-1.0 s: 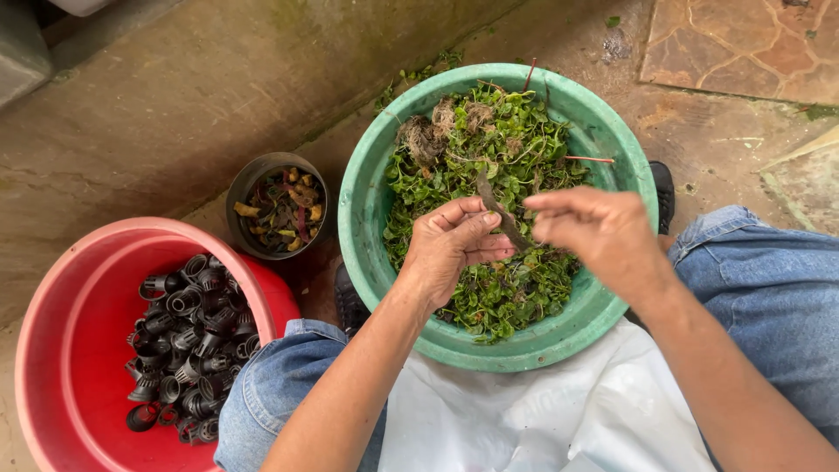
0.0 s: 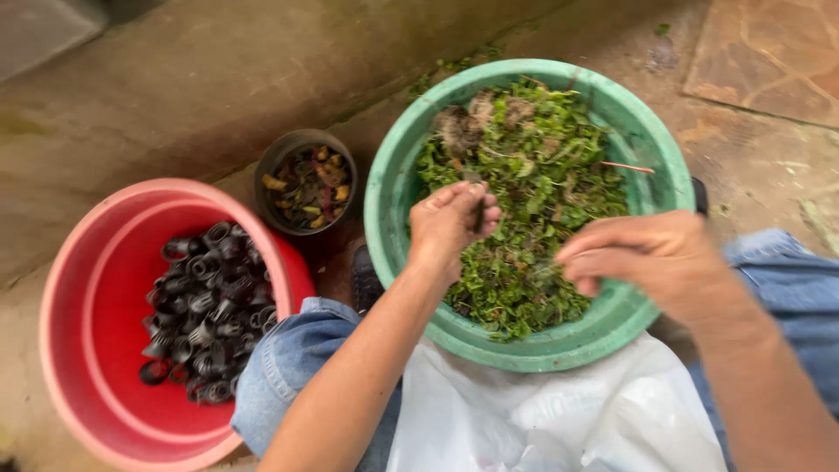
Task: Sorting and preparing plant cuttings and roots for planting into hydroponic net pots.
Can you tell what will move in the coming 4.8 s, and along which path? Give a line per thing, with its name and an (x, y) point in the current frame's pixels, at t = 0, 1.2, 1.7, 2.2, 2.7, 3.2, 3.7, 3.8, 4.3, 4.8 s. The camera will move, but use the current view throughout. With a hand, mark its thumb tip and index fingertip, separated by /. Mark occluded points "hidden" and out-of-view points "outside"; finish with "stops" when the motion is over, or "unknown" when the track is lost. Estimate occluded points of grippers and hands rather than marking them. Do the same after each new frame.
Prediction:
black plastic net pot: hidden hidden (548, 224) (528, 238) (515, 218) (490, 208) (561, 211) (595, 199) (596, 254) (566, 225)
small brown root clump: hidden hidden hidden (565, 221) (564, 217) (568, 266) stops
left hand: (475, 186)/(479, 187) (438, 195)/(444, 187) (517, 215)/(514, 233) (513, 240)/(531, 215) (503, 219)/(510, 190) (466, 198)/(492, 172) (521, 198)/(534, 203) (524, 216)/(509, 199) (490, 239)/(497, 223) (509, 259)/(522, 231)
right hand: (574, 266)/(564, 258) (571, 245)/(589, 244) (565, 221)/(558, 201) (593, 238)/(576, 184) (581, 229)/(575, 208) (569, 246)/(576, 219) (565, 235)/(576, 184) (593, 221)/(617, 180) (617, 276)/(621, 262) (608, 259)/(572, 211)

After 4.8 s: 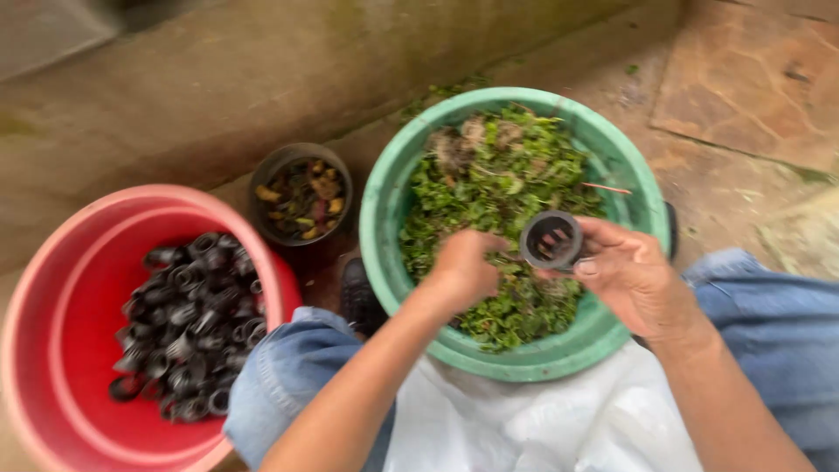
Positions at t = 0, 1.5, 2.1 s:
reddish-brown wilted stem: (500, 255) (500, 255) (538, 225)
left hand: (496, 275)/(508, 248) (429, 269)/(434, 257) (517, 207)/(529, 193)
right hand: (588, 271)/(555, 228) (524, 264)/(520, 261) (560, 236)/(544, 238)

